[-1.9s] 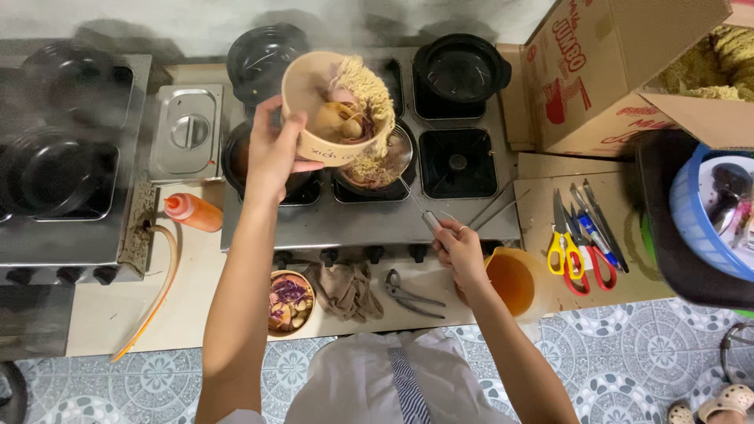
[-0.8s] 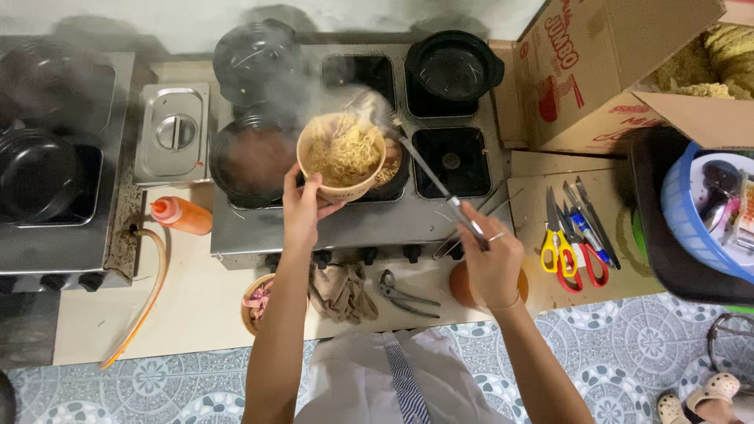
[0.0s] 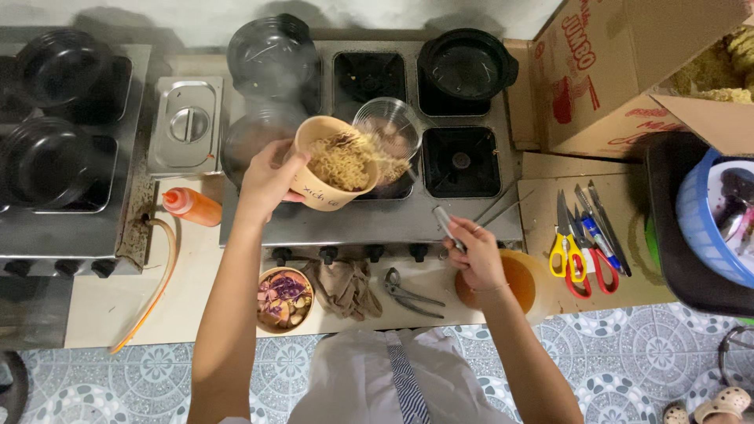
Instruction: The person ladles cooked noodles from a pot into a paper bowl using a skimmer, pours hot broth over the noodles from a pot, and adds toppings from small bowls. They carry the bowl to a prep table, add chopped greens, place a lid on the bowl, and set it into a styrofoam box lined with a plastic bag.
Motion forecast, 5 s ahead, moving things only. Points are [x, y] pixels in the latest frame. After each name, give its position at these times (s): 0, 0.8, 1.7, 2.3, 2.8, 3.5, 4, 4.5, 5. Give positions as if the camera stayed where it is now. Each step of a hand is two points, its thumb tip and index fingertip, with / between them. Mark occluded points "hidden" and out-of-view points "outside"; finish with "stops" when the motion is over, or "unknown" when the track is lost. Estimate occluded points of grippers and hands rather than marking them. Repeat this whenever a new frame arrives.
paper bowl of noodles: [333, 163] [355, 155] [330, 155] [334, 145] [312, 133] [322, 220] [319, 219] [322, 218] [331, 169]
wire skimmer: [391, 137] [380, 122] [400, 120] [421, 124] [387, 139] [388, 142] [378, 154] [383, 155] [390, 111]
left hand: [306, 154]/[298, 145] [329, 170]/[315, 155] [317, 185]/[300, 181] [309, 177]/[305, 168] [283, 168]/[292, 163] [301, 254]/[301, 246] [300, 254]/[299, 245] [303, 248]/[294, 243] [320, 195]/[301, 195]
right hand: [455, 224]/[449, 219] [470, 228]/[474, 209] [465, 227]/[458, 216] [470, 229]/[473, 214] [440, 195]/[431, 178] [470, 193]/[471, 180] [441, 220]/[441, 210] [450, 215]/[448, 211] [489, 197]/[476, 188]

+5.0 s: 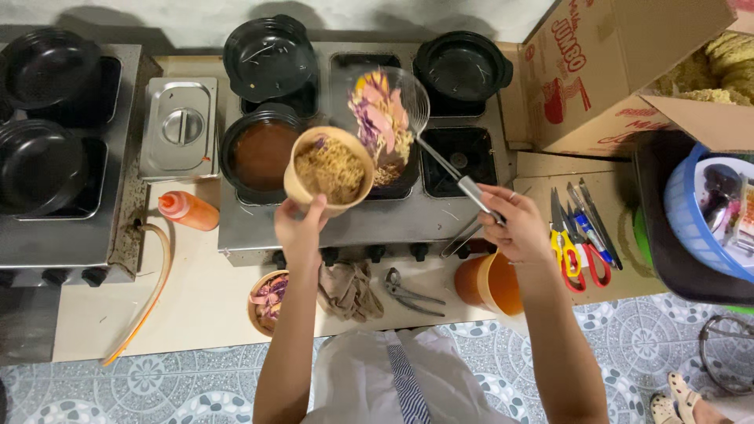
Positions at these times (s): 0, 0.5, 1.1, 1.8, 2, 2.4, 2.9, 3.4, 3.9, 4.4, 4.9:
paper bowl of noodles: [330, 171] [361, 151] [352, 142] [348, 167] [351, 168] [349, 191] [332, 240] [331, 231] [323, 230] [325, 231] [339, 180]
wire skimmer: [389, 112] [378, 137] [421, 136] [363, 141] [386, 144] [395, 106] [371, 137] [387, 119] [371, 157] [378, 152] [399, 98]
left hand: [319, 197]/[299, 197] [346, 175]/[335, 176] [340, 178]/[324, 167] [326, 200]/[329, 195] [331, 207]/[329, 195] [329, 231]/[332, 219] [318, 280]/[315, 266] [320, 271]/[314, 257] [315, 271]/[308, 258] [316, 272]/[303, 257] [327, 216]/[312, 205]
right hand: [488, 196]/[475, 187] [466, 227]/[466, 207] [470, 235]/[466, 223] [474, 243]/[473, 229] [481, 251]/[483, 234] [504, 231]/[508, 211] [452, 188]/[432, 165] [464, 158]/[453, 143] [447, 201]/[445, 192] [456, 206]/[449, 201] [510, 196]/[498, 187]

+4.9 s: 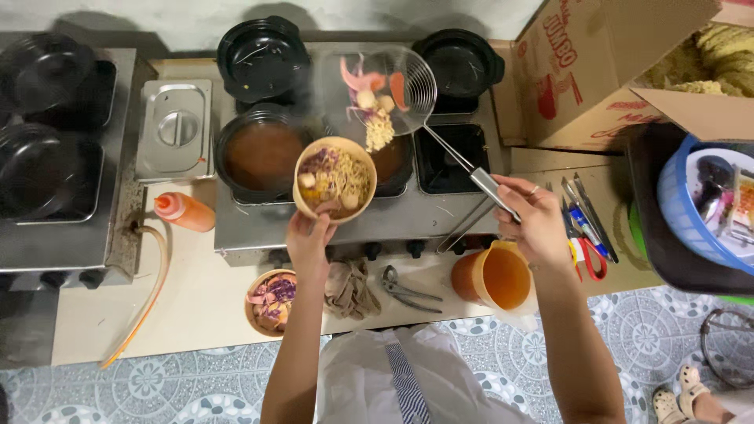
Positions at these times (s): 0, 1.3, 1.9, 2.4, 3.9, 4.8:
paper bowl of noodles: [335, 179] [327, 236] [326, 237] [327, 235] [330, 230] [337, 229]
wire skimmer: [391, 95] [376, 121] [376, 123] [366, 156] [375, 157] [360, 172]
left hand: [323, 215]/[308, 204] [314, 273]/[309, 262] [310, 271]/[308, 258] [312, 268]/[313, 258] [317, 264]/[318, 253] [331, 264]/[331, 253]
right hand: [504, 191]/[492, 182] [454, 170]/[438, 150] [458, 155]/[450, 146] [450, 185]/[445, 181] [459, 209]/[456, 200] [445, 248]/[437, 231]

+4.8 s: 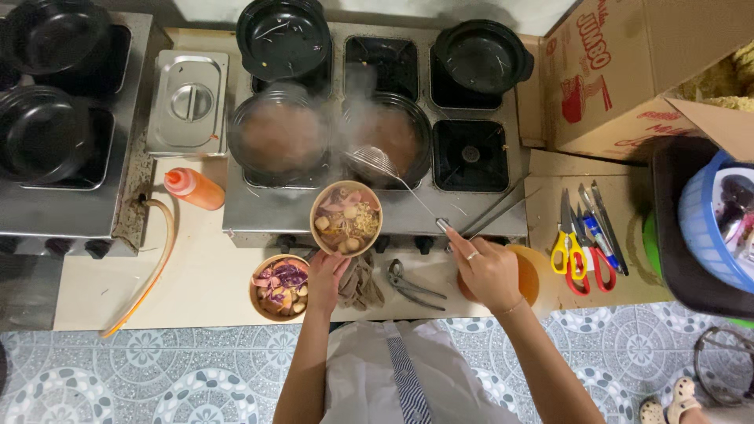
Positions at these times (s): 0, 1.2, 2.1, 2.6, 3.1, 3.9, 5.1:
paper bowl of noodles: [346, 218] [197, 295] [200, 288] stops
wire skimmer: [375, 163] [215, 267] [216, 287] [203, 286] [205, 296] [401, 179] [620, 218]
left hand: [336, 252]/[337, 241] [221, 321]/[220, 307] [229, 309]/[236, 305] [231, 317]/[236, 313] [243, 322]/[255, 323] [399, 303]/[402, 307] [501, 301]/[511, 317]
right hand: [455, 247]/[449, 229] [334, 301]/[321, 288] [315, 324]/[303, 303] [300, 336]/[299, 322] [297, 354]/[298, 336] [391, 333]/[400, 322] [529, 292]/[513, 290]

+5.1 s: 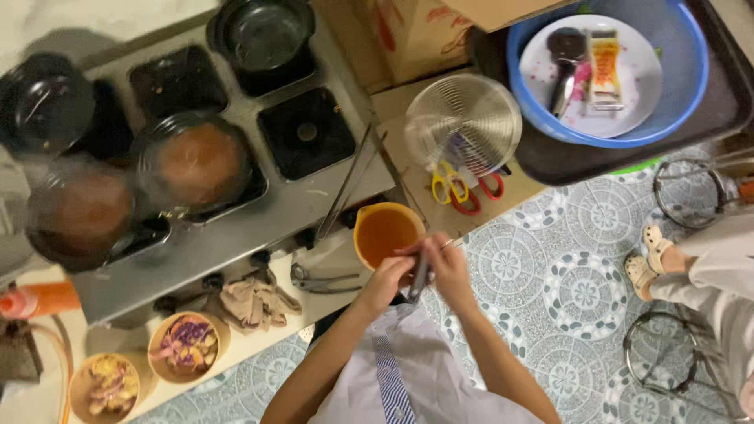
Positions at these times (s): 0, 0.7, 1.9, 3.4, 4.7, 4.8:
plastic pitcher of broth: [389, 236] [389, 236] [359, 238] [283, 207] [277, 199] [278, 196]
black stove knob: [260, 258] [260, 258] [280, 255] [279, 258] [268, 259] [267, 258]
left hand: [410, 257]/[426, 267] [330, 297]/[342, 289] [304, 251]/[296, 257] [326, 255]/[323, 259] [322, 251]/[318, 258] [321, 249]/[318, 258]
right hand: [425, 237]/[414, 242] [466, 206]/[470, 208] [440, 246]/[436, 267] [356, 178]/[364, 202] [363, 175]/[369, 200] [368, 182]/[374, 207]

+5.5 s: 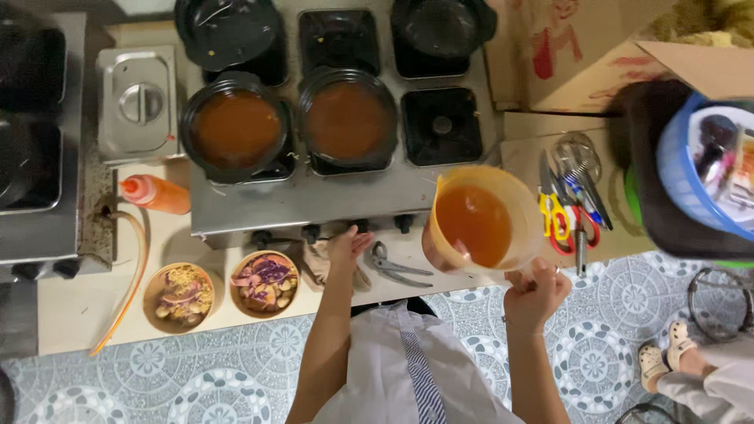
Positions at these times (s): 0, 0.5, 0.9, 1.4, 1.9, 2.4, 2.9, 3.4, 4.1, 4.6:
plastic pitcher of broth: [478, 220] [491, 260] [493, 256] [489, 245] [489, 245] hidden hidden hidden hidden hidden
left hand: [358, 215]/[363, 219] [356, 228]/[361, 229] [366, 250]/[371, 250] [366, 245]/[370, 232] [272, 325]/[279, 310] outside outside outside outside outside
right hand: [547, 263]/[535, 281] [530, 286]/[521, 289] [526, 276]/[519, 276] [516, 256]/[504, 251] [396, 308]/[391, 312] outside outside outside outside outside

